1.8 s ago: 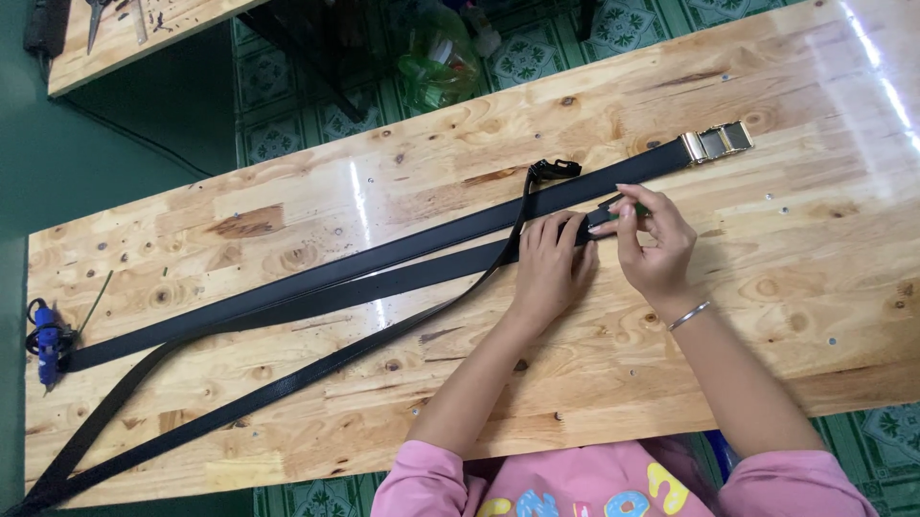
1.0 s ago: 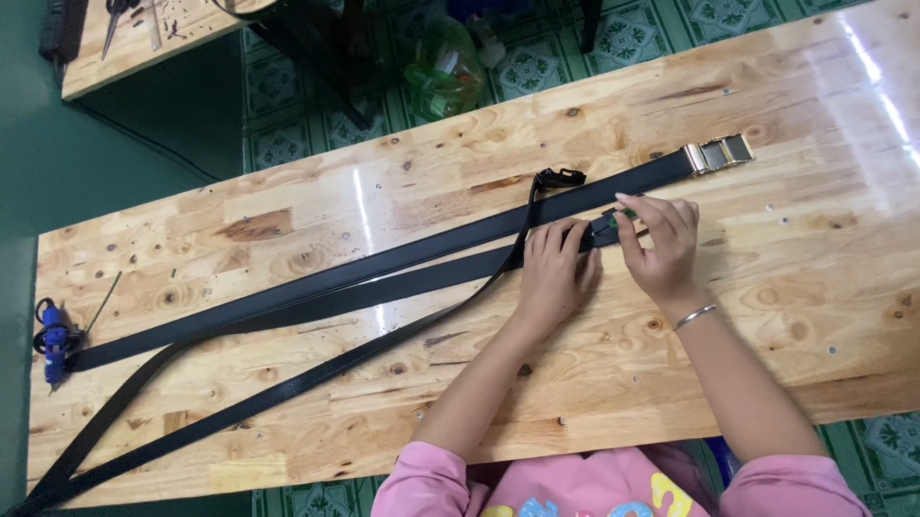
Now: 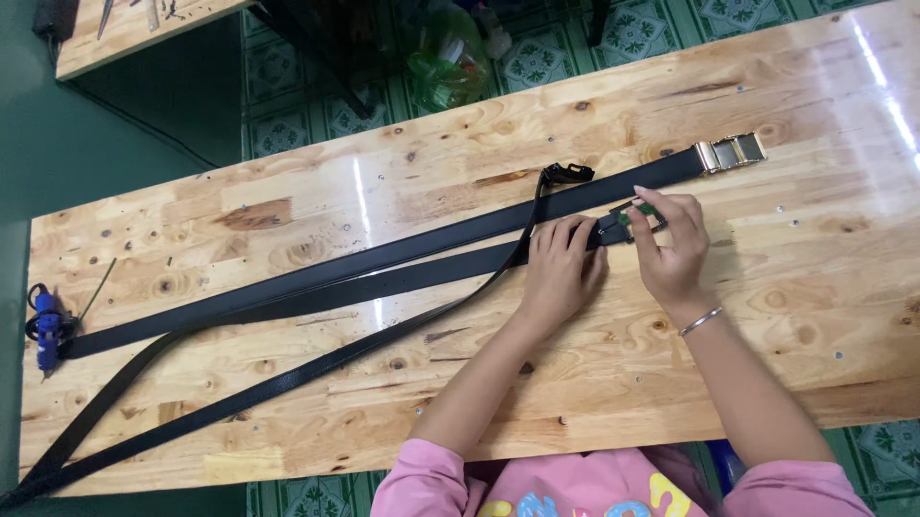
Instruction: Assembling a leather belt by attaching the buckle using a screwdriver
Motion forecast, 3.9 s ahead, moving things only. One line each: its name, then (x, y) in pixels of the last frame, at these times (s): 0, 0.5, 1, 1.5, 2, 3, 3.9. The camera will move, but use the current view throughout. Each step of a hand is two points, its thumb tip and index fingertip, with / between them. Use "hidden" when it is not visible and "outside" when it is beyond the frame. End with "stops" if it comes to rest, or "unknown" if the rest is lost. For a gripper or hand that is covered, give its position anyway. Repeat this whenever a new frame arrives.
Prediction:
right hand: (636, 208)/(644, 185) (629, 209)/(638, 192) (632, 212)/(637, 195) (626, 215)/(631, 202) (636, 210)/(630, 182) (639, 210)/(632, 188) (633, 213)/(626, 189)

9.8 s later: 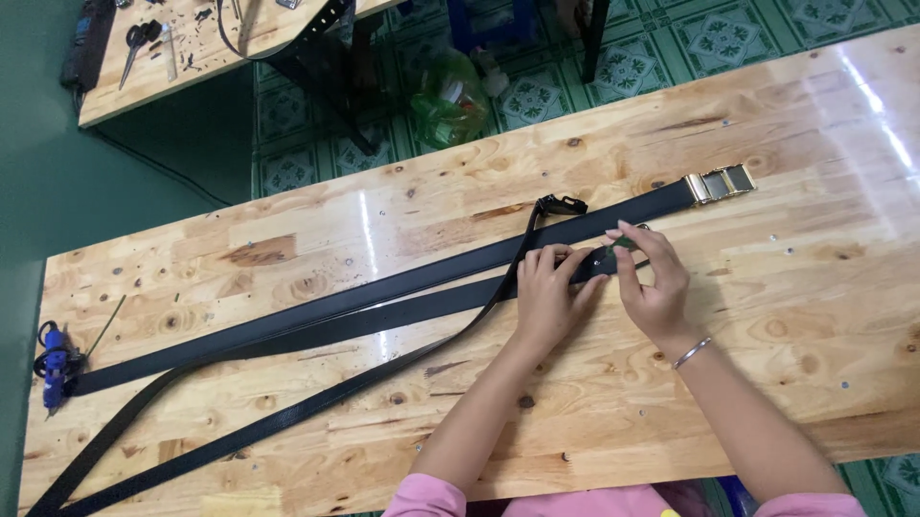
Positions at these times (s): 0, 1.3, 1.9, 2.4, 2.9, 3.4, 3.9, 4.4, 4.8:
green-handled screwdriver: (620, 246) (620, 248) (616, 246) (631, 249) (635, 247) (634, 247) (695, 229) (669, 221) (662, 225)
narrow textured black belt with black buckle: (342, 391) (342, 391) (342, 391) (342, 391) (342, 391) (342, 391) (356, 384) (368, 381) (368, 381)
left hand: (603, 279)/(589, 251) (602, 280)/(590, 252) (601, 281)/(589, 253) (603, 281)/(590, 255) (602, 283)/(589, 253) (564, 274)/(552, 232) (575, 273)/(580, 250) (583, 278)/(589, 265) (585, 277)/(583, 256)
right hand: (619, 245)/(622, 224) (615, 246)/(623, 224) (612, 249)/(615, 220) (617, 245)/(630, 220) (620, 245)/(640, 214) (617, 241)/(628, 230) (710, 213)/(703, 208) (685, 211)/(681, 203) (674, 212)/(673, 204)

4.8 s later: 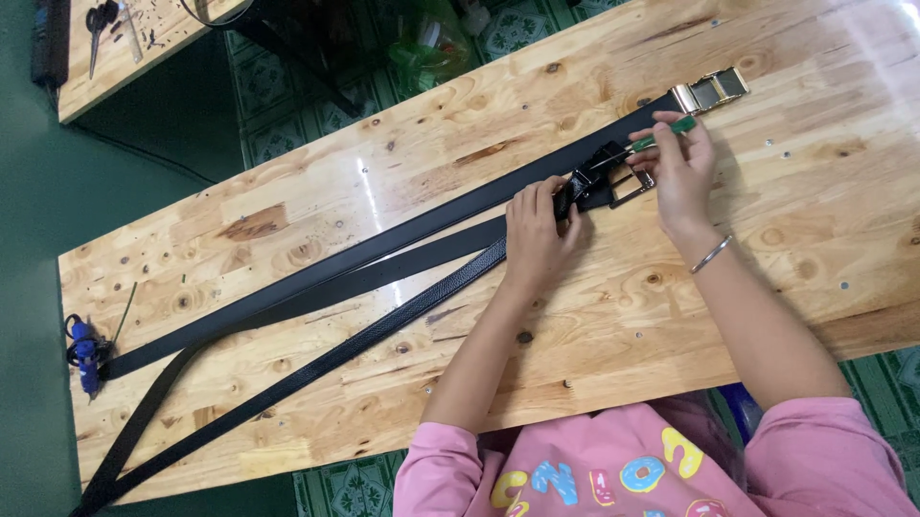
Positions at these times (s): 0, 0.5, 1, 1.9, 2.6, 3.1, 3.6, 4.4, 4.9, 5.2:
green-handled screwdriver: (647, 142) (651, 141) (644, 142) (644, 141) (659, 146) (650, 145) (653, 146) (642, 165) (639, 164) (647, 168)
left hand: (570, 206)/(565, 184) (573, 207)/(567, 173) (573, 209)/(572, 169) (572, 210)/(588, 171) (572, 211)/(580, 167) (573, 209)/(568, 168) (573, 208)/(569, 168) (575, 204)/(574, 173) stops
right hand: (659, 126)/(657, 118) (655, 127)/(652, 120) (648, 129)/(645, 122) (648, 128)/(644, 118) (657, 133)/(649, 130) (656, 129)/(651, 129) (658, 129)/(651, 128) (636, 158)/(629, 152) (637, 154)/(630, 147) (642, 157)/(637, 147)

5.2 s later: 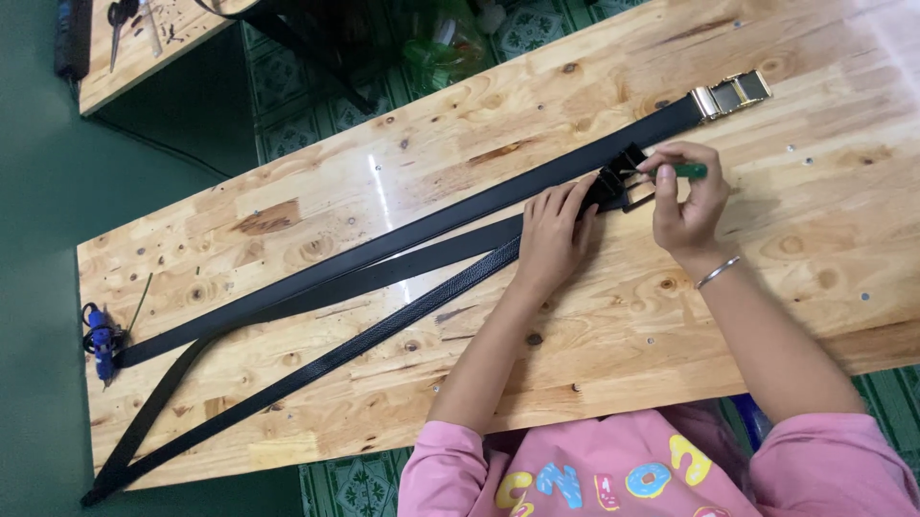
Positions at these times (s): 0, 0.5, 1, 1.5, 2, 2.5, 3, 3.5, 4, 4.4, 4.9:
green-handled screwdriver: (670, 172) (664, 167) (662, 172) (656, 169) (659, 169) (656, 175) stops
right hand: (665, 161)/(660, 151) (662, 158)/(652, 156) (660, 162)/(646, 164) (655, 158)/(644, 161) (660, 161)/(647, 162) (652, 166)/(640, 167) (653, 163)/(641, 164) (653, 163)/(642, 164) (652, 163)/(640, 165) (654, 162)/(642, 164) (649, 167)/(636, 170)

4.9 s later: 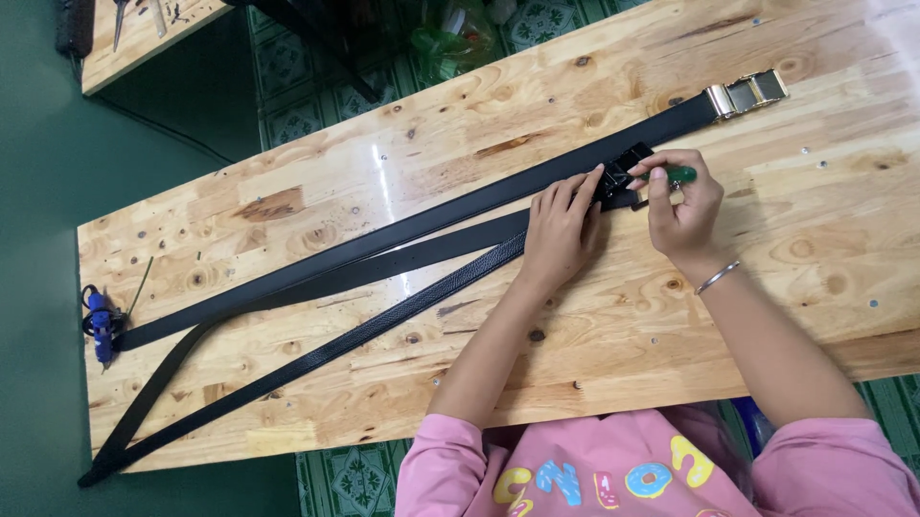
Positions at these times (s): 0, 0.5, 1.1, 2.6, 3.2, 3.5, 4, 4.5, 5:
green-handled screwdriver: (663, 175) (664, 171) (664, 168) (738, 137) (732, 139) (730, 139) (730, 140) (711, 154) (679, 154)
right hand: (661, 164)/(647, 167) (663, 161)/(649, 165) (662, 158)/(652, 161) (761, 122)/(754, 118) (756, 123)/(749, 118) (752, 123)/(744, 118) (751, 122)/(742, 118) (714, 131)/(703, 135) (684, 132)/(672, 138)

